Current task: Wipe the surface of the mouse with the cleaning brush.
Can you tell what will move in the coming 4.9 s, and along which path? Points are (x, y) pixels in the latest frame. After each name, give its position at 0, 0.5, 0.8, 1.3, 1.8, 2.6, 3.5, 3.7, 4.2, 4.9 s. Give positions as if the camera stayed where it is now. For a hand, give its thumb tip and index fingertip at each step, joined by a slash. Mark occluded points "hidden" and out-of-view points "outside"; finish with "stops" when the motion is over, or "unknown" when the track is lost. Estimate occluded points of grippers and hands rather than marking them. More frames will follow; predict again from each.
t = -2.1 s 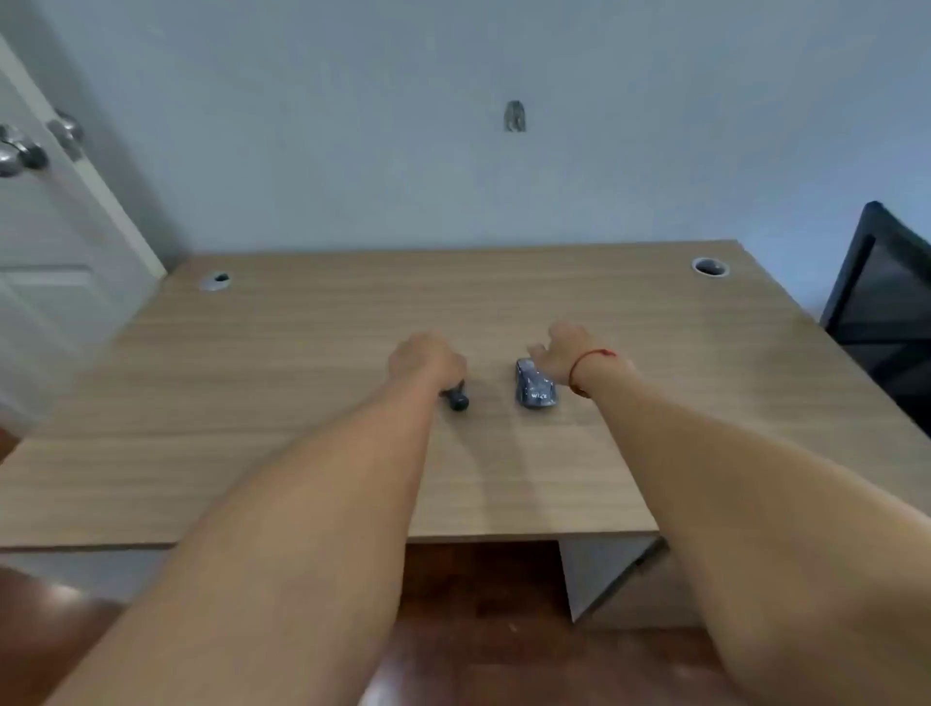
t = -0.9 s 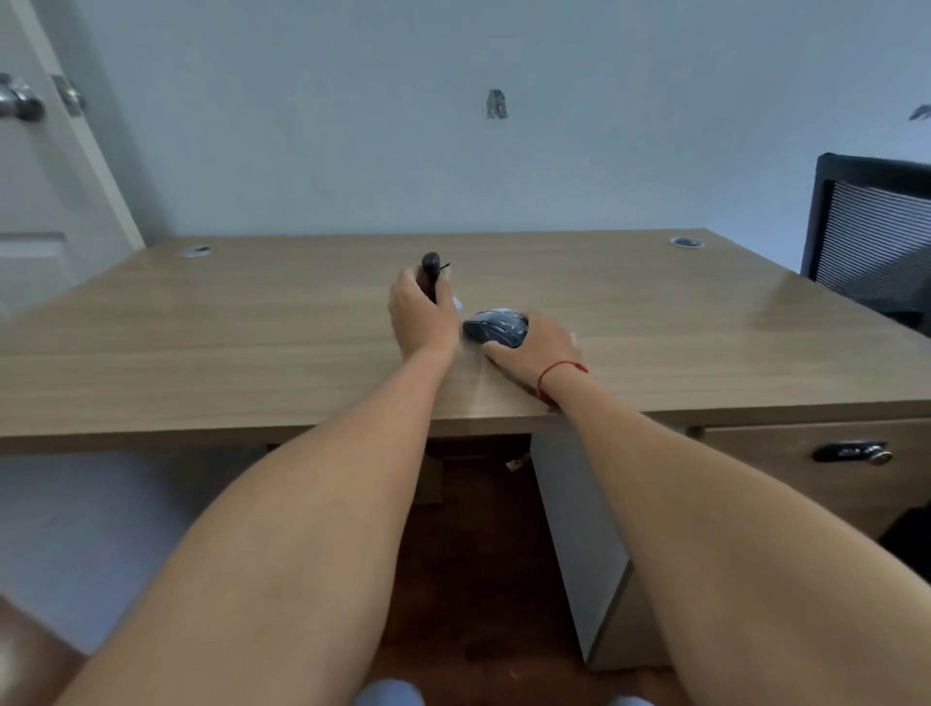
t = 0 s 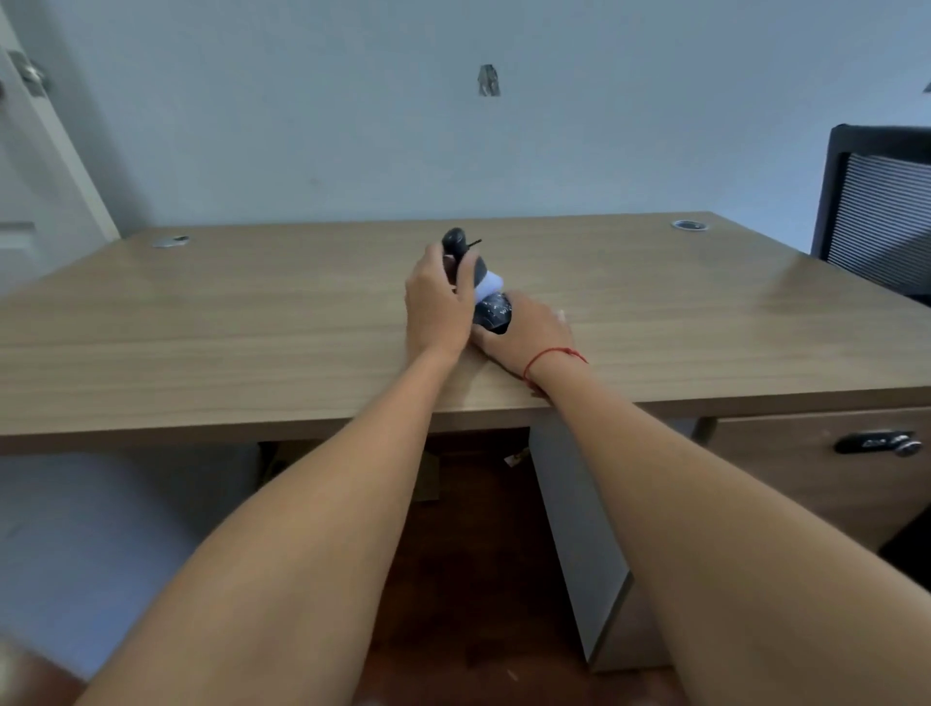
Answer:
black cleaning brush with white bristles: (471, 266) (456, 280) (464, 272) (470, 279) (453, 284) (468, 278) (447, 287) (462, 271) (451, 279) (464, 282)
left hand: (465, 252)/(452, 268) (452, 260)/(441, 272) (460, 254)/(447, 267) (468, 258)/(455, 276) (454, 265)/(442, 277) (466, 261)/(455, 276) (446, 268)/(436, 282) (457, 254)/(445, 270) (446, 261)/(435, 273) (458, 261)/(446, 277)
right hand: (468, 324)/(490, 319) (468, 323)/(493, 316) (472, 326)/(495, 324) (474, 323)/(496, 316) (475, 320)/(499, 313) (477, 323)/(499, 316) (479, 324)/(503, 316) (472, 326)/(501, 320) (479, 327)/(495, 313) (472, 324)/(512, 304)

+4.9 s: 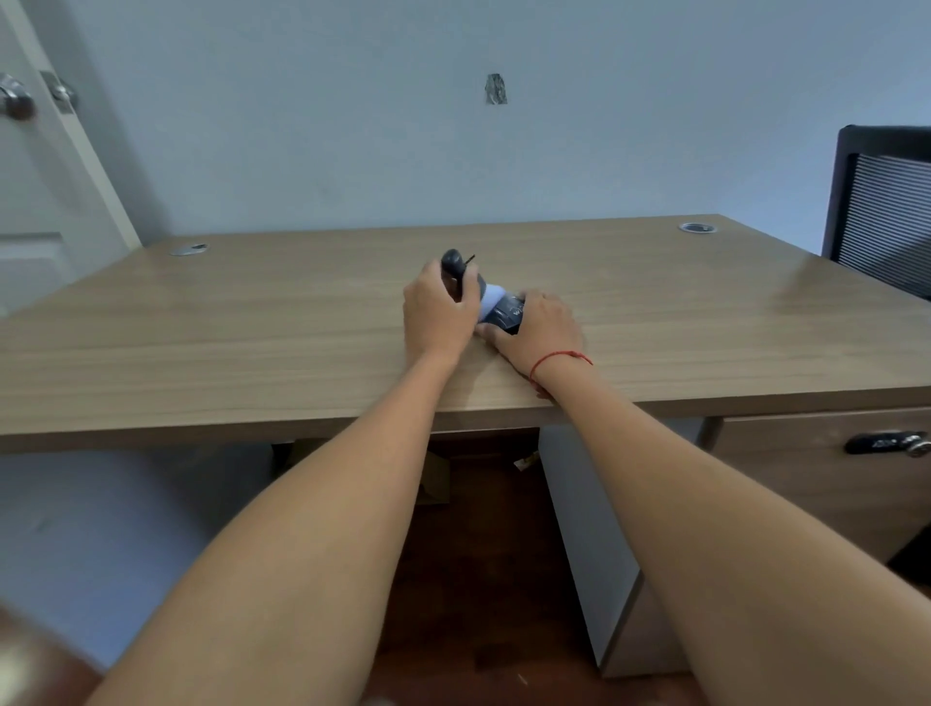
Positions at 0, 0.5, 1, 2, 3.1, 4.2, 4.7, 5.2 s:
black cleaning brush with white bristles: (471, 285) (446, 288) (460, 279) (456, 282) (445, 291) (460, 290) (461, 279) (465, 281)
left hand: (465, 265)/(453, 281) (442, 269)/(431, 280) (456, 263)/(447, 281) (452, 266)/(443, 278) (439, 271)/(429, 285) (457, 272)/(451, 293) (460, 262)/(452, 286) (463, 262)/(456, 285)
right hand: (479, 326)/(518, 307) (490, 325)/(506, 314) (471, 329)/(507, 314) (476, 326)/(508, 306) (524, 314)/(532, 285) (474, 329)/(533, 276) (467, 337)/(525, 272) (470, 340)/(518, 276)

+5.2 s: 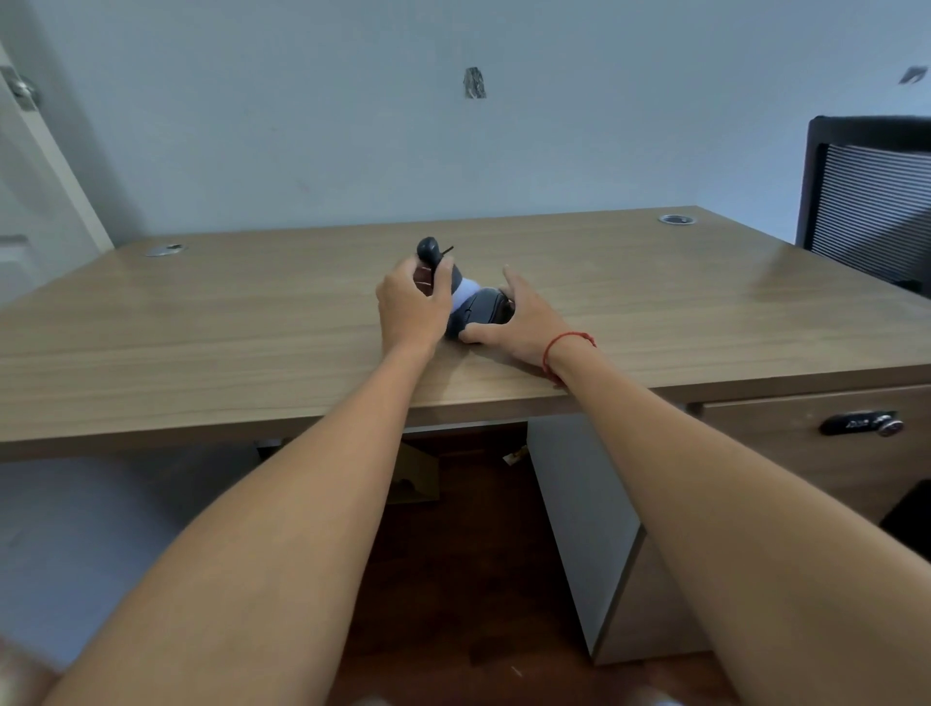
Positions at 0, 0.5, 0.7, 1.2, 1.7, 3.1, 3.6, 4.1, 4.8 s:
right hand: (453, 334)/(500, 270) (455, 331)/(483, 303) (459, 327)/(481, 308) (469, 321)/(481, 312) (472, 317)/(478, 313) (466, 306)/(485, 311) (474, 324)/(491, 297) stops

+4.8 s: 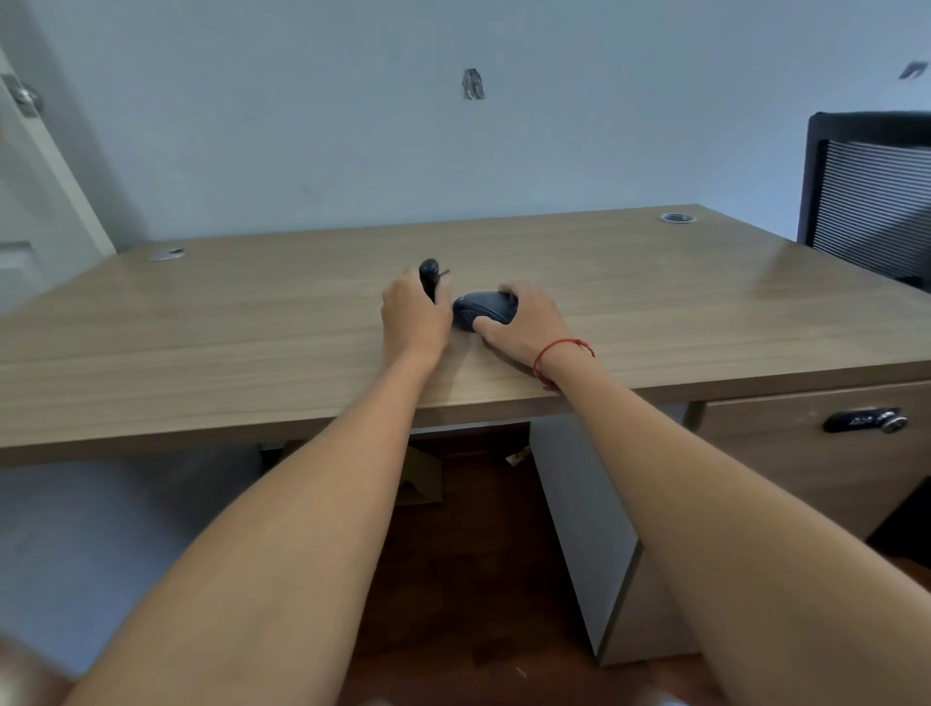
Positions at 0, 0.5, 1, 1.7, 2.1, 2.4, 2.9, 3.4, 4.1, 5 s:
black cleaning brush with white bristles: (436, 287) (441, 283) (465, 275) (455, 290) (459, 295) (459, 293) (449, 285) (457, 278) (450, 271) (473, 283)
dark gray computer mouse: (484, 310) (490, 307) (496, 306) (497, 302) (497, 302) (497, 303) (491, 307) (492, 308) (500, 306) (502, 301)
left hand: (445, 272)/(431, 287) (442, 265)/(430, 287) (469, 264)/(455, 279) (458, 267)/(441, 297) (460, 273)/(445, 302) (465, 270)/(451, 300) (458, 271)/(446, 292) (460, 263)/(447, 283) (455, 254)/(443, 279) (476, 269)/(466, 279)
right hand: (476, 319)/(493, 293) (476, 328)/(492, 310) (473, 325)/(495, 313) (486, 301)/(498, 306) (486, 299)/(501, 302) (486, 301)/(508, 310) (473, 309)/(490, 313) (470, 326)/(490, 324) (500, 293)/(519, 281) (470, 316)/(517, 265)

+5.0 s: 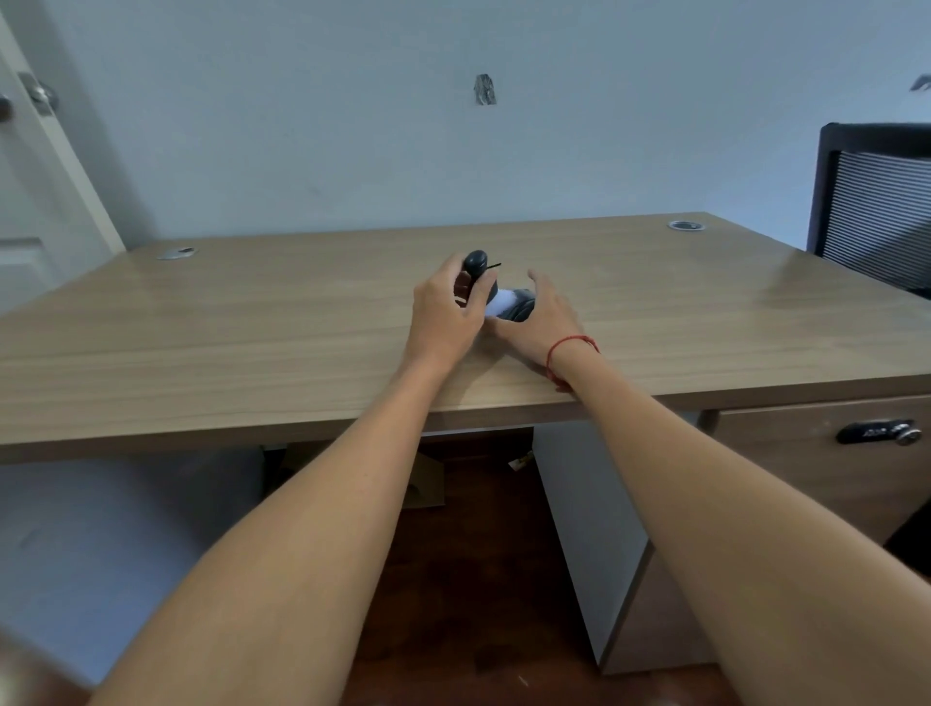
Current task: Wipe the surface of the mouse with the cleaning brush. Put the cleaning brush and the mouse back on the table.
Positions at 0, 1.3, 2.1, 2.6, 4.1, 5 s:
black cleaning brush with white bristles: (486, 287) (485, 282) (484, 283) (491, 285) (433, 297) (444, 302)
dark gray computer mouse: (514, 306) (502, 323) (497, 328) (499, 329) (495, 320) (504, 293)
left hand: (489, 273)/(479, 283) (494, 263)/(492, 270) (496, 269)/(497, 268) (506, 272)/(506, 272) (449, 295)/(448, 293) (478, 320)/(449, 284)
right hand: (482, 320)/(529, 270) (484, 336)/(523, 278) (476, 346)/(514, 280) (479, 345)/(513, 281) (481, 333)/(494, 297) (497, 300)/(513, 291)

